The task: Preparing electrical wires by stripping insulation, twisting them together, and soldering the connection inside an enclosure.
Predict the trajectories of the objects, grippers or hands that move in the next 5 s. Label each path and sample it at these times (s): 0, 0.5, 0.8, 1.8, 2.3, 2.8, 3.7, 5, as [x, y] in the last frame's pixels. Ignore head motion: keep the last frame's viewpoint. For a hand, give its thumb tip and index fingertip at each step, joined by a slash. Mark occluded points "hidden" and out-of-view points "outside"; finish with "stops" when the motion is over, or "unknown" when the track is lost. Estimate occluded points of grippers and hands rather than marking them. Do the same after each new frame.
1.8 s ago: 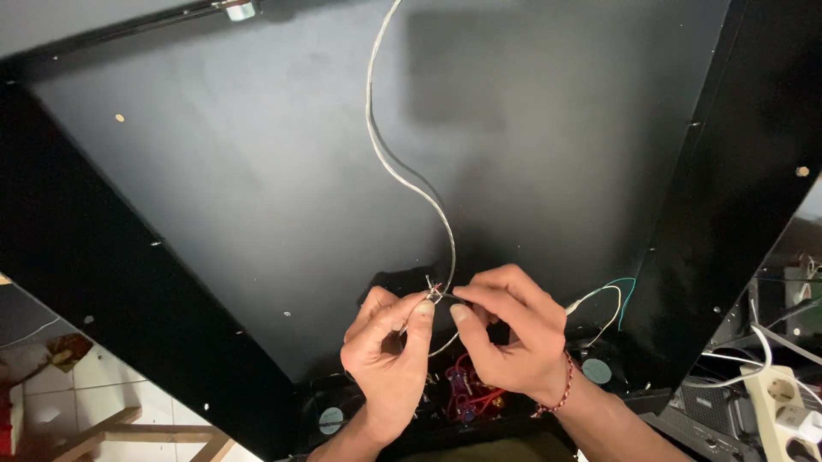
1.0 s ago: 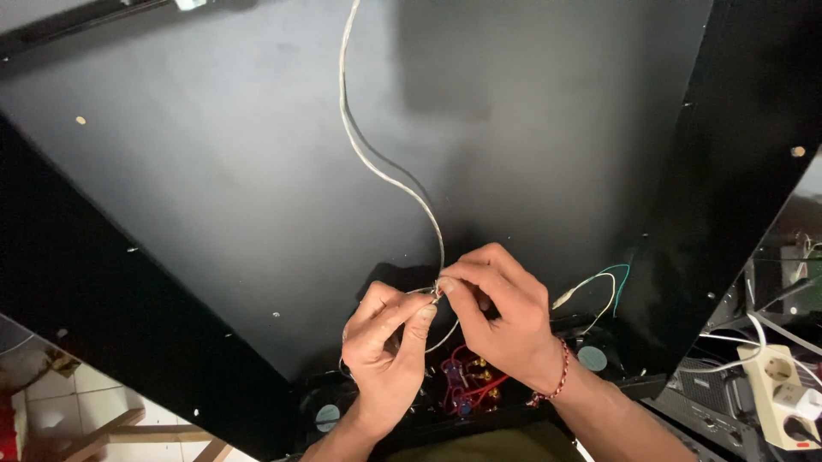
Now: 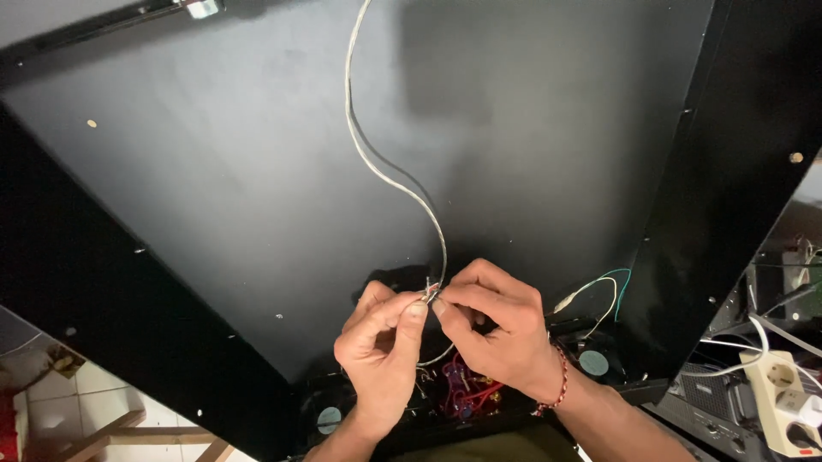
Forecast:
white cable with stripped wire ends: [441, 355] [445, 360] [445, 362] [444, 367] [446, 365] [444, 363] [444, 369] [444, 378]
right hand: [441, 299]/[438, 302] [456, 302]/[432, 280] [455, 304]/[430, 290] [443, 314]/[431, 288] [440, 302]/[433, 303] [451, 302]/[440, 292] [447, 308]/[428, 286] [436, 302]/[425, 302]

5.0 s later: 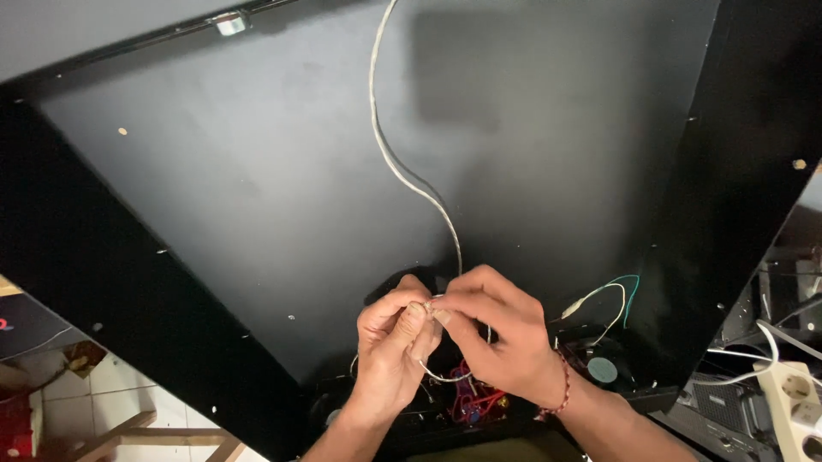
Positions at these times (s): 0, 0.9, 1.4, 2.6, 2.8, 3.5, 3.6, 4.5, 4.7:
white cable with stripped wire ends: [452, 379] [458, 368] [446, 368] [427, 355] [404, 372] [408, 366] [412, 358] [409, 356] [418, 352]
left hand: [420, 306]/[435, 310] [444, 322]/[456, 326] [429, 312]/[440, 313] [415, 320]/[419, 324] [385, 321]/[393, 334] [392, 327]/[401, 319] [393, 321]/[403, 323] [395, 320]/[405, 320] [395, 317]/[401, 313]
right hand: [445, 305]/[434, 304] [449, 291]/[457, 314] [439, 308]/[431, 297] [439, 321]/[441, 323] [422, 331]/[423, 333] [424, 321]/[427, 327] [429, 324]/[441, 343] [417, 315]/[436, 335] [444, 302]/[423, 302]

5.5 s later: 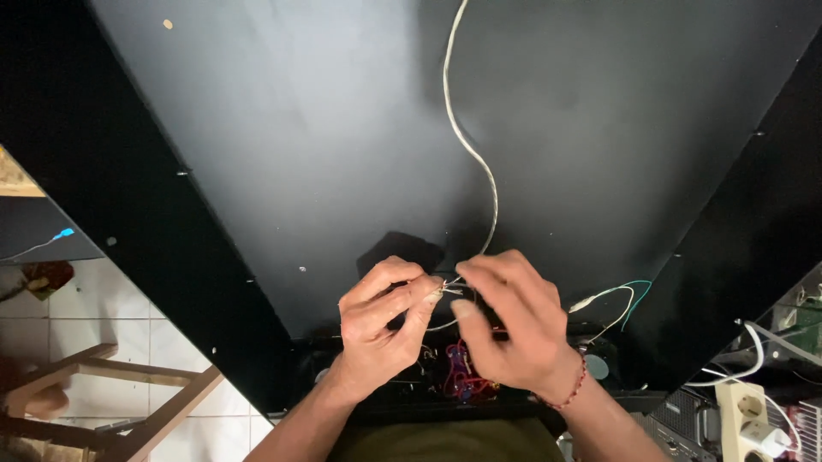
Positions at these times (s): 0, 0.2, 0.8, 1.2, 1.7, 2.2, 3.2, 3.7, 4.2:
right hand: [465, 289]/[464, 273] [461, 283]/[458, 287] [460, 286]/[466, 279] [466, 294]/[472, 316] [466, 291]/[468, 300] [464, 288]/[474, 273] [462, 286]/[462, 293] [469, 285]/[469, 266] [468, 281]/[457, 296]

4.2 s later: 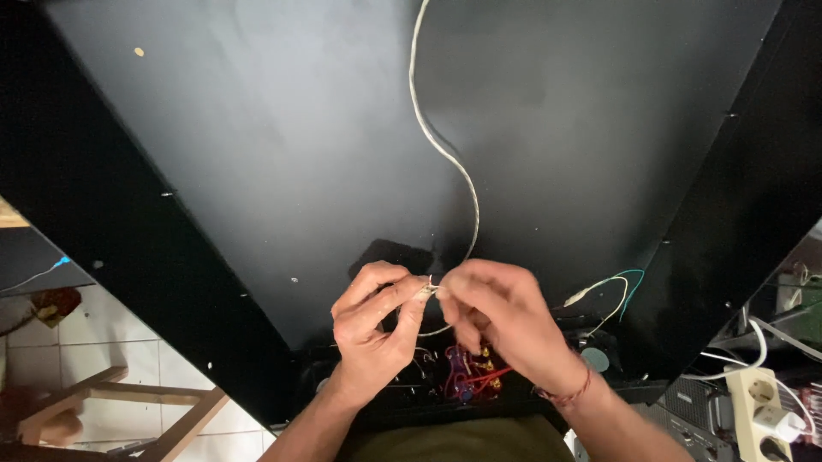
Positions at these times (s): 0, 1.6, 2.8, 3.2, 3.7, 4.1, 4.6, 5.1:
white cable with stripped wire ends: [435, 331] [442, 339] hidden hidden [572, 386] [484, 314] [495, 275] [495, 283]

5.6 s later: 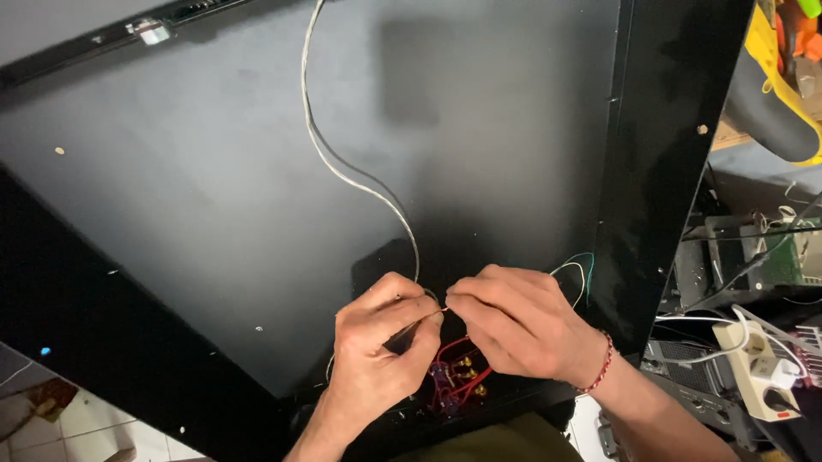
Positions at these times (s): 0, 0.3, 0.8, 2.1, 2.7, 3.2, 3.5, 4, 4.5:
white cable with stripped wire ends: [433, 300] [442, 312] [426, 341] [403, 338] [462, 342] [478, 313] [465, 326] [464, 318] [473, 310]
left hand: [430, 310]/[441, 321] [433, 308]/[444, 321] [395, 279]/[404, 262] [350, 356]/[342, 317] [381, 335]/[371, 324] [593, 363]/[635, 344] [629, 354]/[648, 344] [625, 370]/[635, 348] [607, 381]/[622, 351]
right hand: [471, 300]/[458, 298] [464, 298]/[463, 307] [439, 306]/[434, 294] [439, 337]/[440, 330] [682, 358]/[666, 349] [655, 368]/[662, 385] [661, 357]/[665, 376] [665, 358]/[651, 379] [742, 369]/[731, 384]

